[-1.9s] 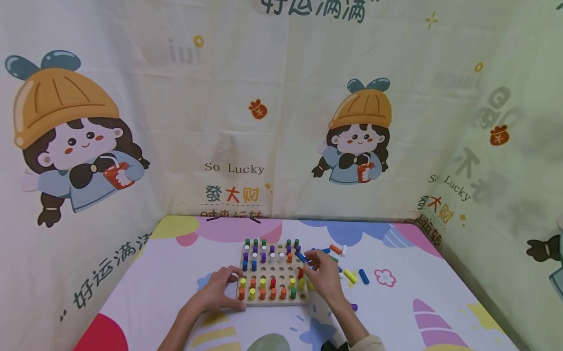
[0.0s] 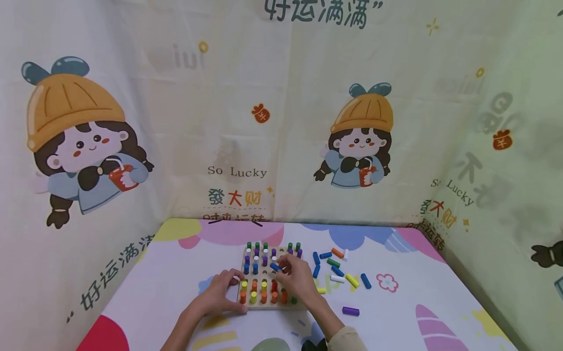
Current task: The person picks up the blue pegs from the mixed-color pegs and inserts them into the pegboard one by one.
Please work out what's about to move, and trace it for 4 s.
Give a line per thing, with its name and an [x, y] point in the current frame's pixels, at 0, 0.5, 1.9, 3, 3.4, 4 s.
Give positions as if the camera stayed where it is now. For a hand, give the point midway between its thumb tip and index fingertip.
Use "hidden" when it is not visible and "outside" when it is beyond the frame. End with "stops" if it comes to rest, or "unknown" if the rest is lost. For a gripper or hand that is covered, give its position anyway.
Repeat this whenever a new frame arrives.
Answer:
right hand: [276, 273] [274, 272] [267, 270] [264, 267] [266, 270] [275, 268]

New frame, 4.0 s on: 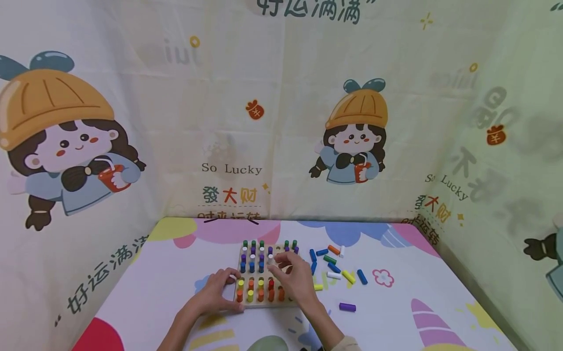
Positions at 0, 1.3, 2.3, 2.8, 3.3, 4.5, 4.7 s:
right hand: [271, 265] [300, 266] [311, 273] [311, 272] [311, 272] [316, 274] [316, 274]

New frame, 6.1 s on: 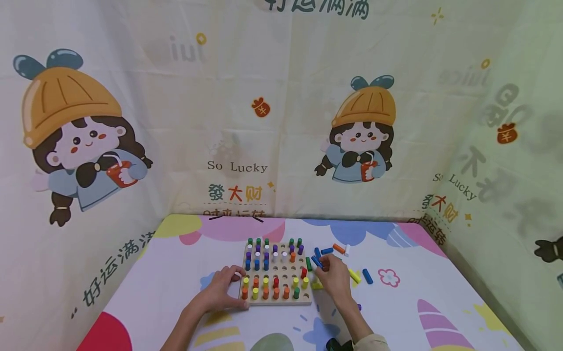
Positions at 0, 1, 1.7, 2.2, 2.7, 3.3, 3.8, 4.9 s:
blue peg: [317, 262] [305, 258] [295, 261] [288, 262] [282, 265] [278, 266] stops
right hand: [318, 269] [306, 265] [296, 268] [290, 269] [282, 270] [278, 267] [275, 265] [282, 270]

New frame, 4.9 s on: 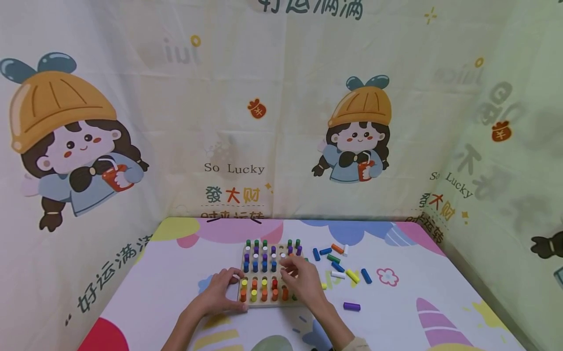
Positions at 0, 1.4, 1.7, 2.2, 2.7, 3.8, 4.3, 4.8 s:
right hand: [280, 271] [304, 272] [309, 272] [320, 272] [331, 274] [342, 274] stops

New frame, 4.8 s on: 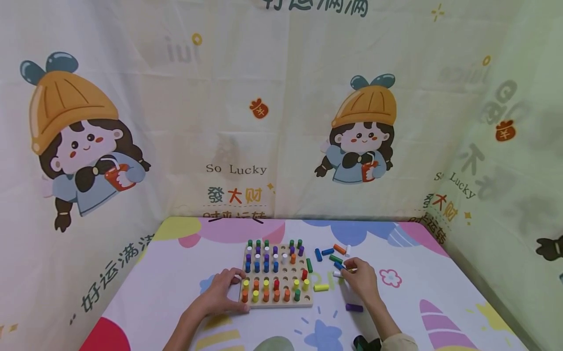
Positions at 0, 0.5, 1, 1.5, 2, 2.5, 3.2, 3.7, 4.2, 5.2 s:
blue peg: [339, 266] [339, 266] [340, 267] [339, 267] [340, 265] [338, 263] [329, 262] [321, 262] [314, 262] [298, 264]
right hand: [346, 271] [345, 272] [345, 272] [345, 273] [343, 272] [341, 271] [331, 269] [323, 269] [316, 269] [299, 270]

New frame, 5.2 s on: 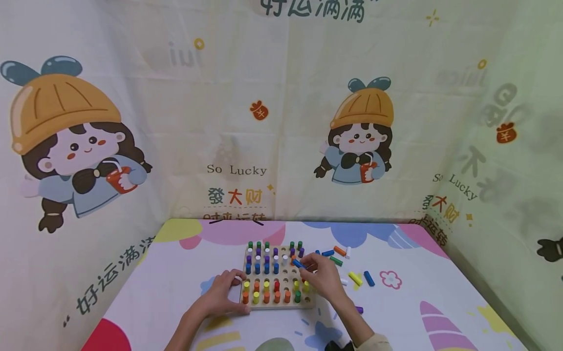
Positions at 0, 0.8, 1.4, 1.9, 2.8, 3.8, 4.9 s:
blue peg: [298, 264] [293, 267] [290, 268] stops
right hand: [299, 271] [293, 272] [292, 274] [289, 276] [284, 270] [293, 268] [316, 268]

